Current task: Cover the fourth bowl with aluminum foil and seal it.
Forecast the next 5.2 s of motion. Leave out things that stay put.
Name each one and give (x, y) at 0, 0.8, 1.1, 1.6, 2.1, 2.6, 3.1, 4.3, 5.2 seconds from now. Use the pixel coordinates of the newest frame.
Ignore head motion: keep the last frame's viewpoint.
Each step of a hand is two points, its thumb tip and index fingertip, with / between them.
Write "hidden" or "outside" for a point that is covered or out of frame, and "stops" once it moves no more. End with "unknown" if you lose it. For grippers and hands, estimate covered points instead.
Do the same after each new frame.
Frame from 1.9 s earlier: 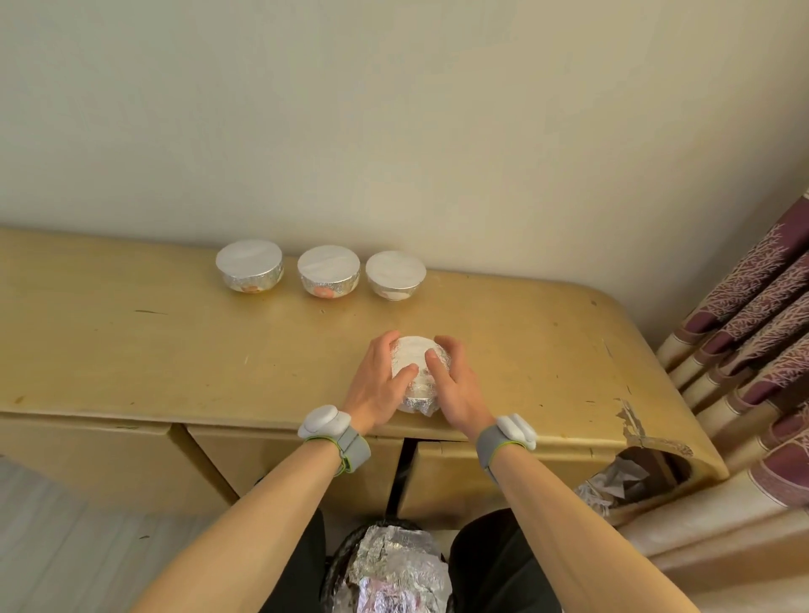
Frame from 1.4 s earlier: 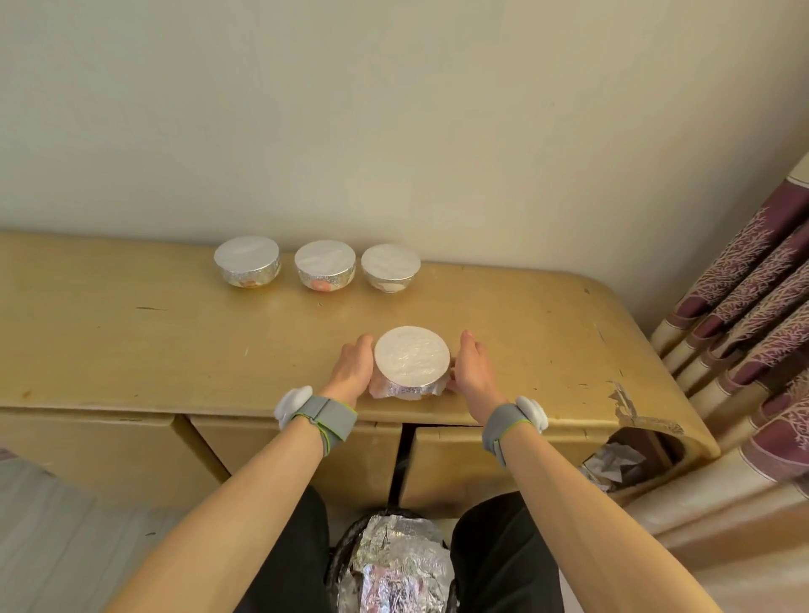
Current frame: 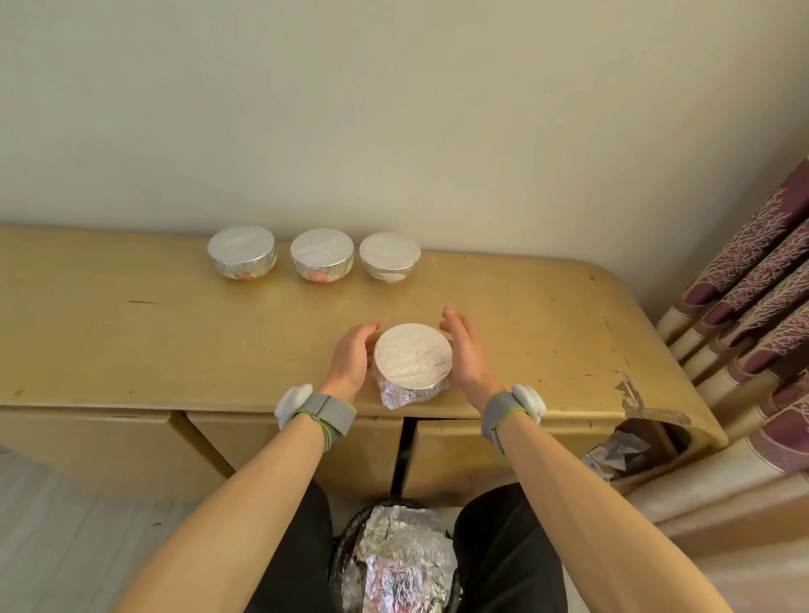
foil-covered bowl: (412, 361) (417, 350) (417, 351) (416, 347) (411, 344) (414, 349) (409, 351) (406, 355) (402, 357)
left hand: (375, 328)/(386, 330) (364, 345)/(393, 390) (373, 319)/(378, 339) (385, 309)/(382, 307) (396, 308)/(414, 308) (392, 311)/(414, 309) (371, 320)/(387, 324) (400, 313)/(413, 317) (370, 322)/(390, 326)
right hand: (442, 305)/(437, 318) (451, 303)/(440, 317) (468, 318)/(465, 338) (460, 318)/(453, 312) (432, 314)/(417, 309) (433, 313)/(420, 317) (466, 313)/(448, 326) (426, 324)/(405, 319) (443, 313)/(416, 329)

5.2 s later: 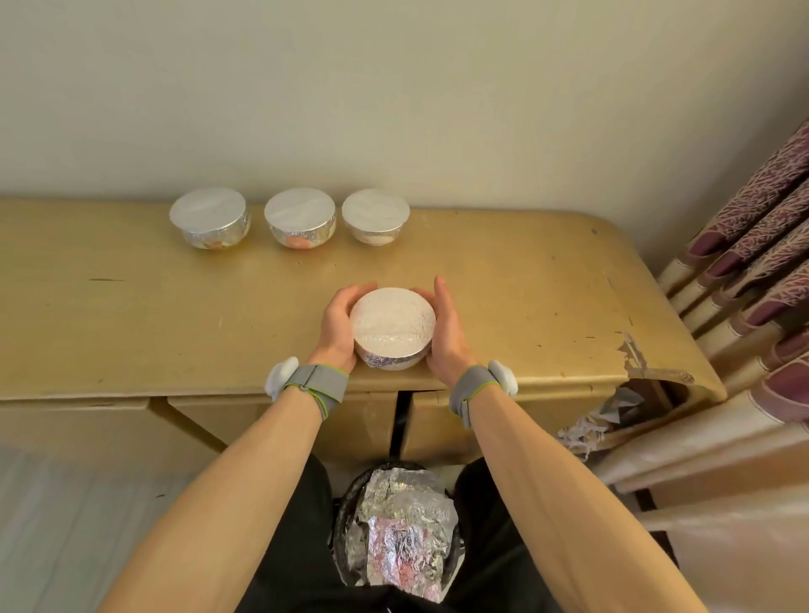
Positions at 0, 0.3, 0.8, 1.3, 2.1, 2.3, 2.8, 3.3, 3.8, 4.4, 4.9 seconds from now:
left hand: (357, 291)/(379, 294) (340, 301)/(355, 302) (341, 304)/(356, 324) (352, 287)/(353, 295) (371, 287)/(391, 282) (362, 288)/(388, 288) (336, 314)/(344, 324) (350, 291)/(357, 301) (368, 285)/(384, 277) (345, 291)/(359, 301) (351, 306)/(366, 323)
right hand: (435, 278)/(407, 297) (470, 294)/(445, 308) (452, 301)/(436, 312) (452, 289)/(444, 283) (438, 291)/(409, 290) (435, 282)/(405, 288) (458, 300)/(444, 316) (455, 307)/(440, 326) (429, 288)/(408, 282) (458, 298)/(449, 305) (455, 303)/(444, 304)

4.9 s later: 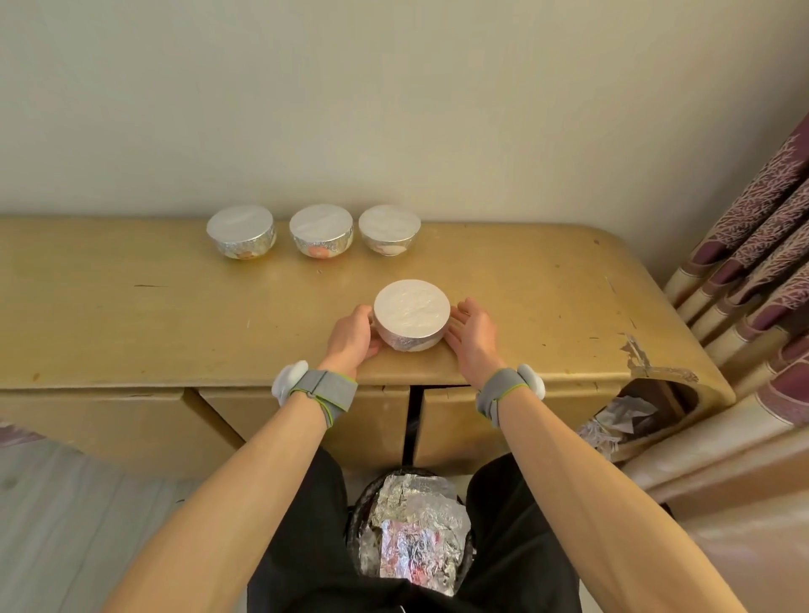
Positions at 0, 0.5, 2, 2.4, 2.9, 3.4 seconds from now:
foil-covered bowl: (411, 313) (412, 311) (448, 301) (454, 282) (460, 238) (454, 226)
left hand: (367, 307)/(381, 323) (396, 273)/(412, 276) (416, 304)/(418, 310) (414, 289)/(413, 292) (370, 301)/(366, 286) (368, 299)/(363, 285)
right hand: (463, 305)/(453, 307) (449, 289)/(438, 280) (476, 303)/(479, 328) (456, 299)/(460, 307) (461, 249)/(466, 259) (458, 238)/(463, 250)

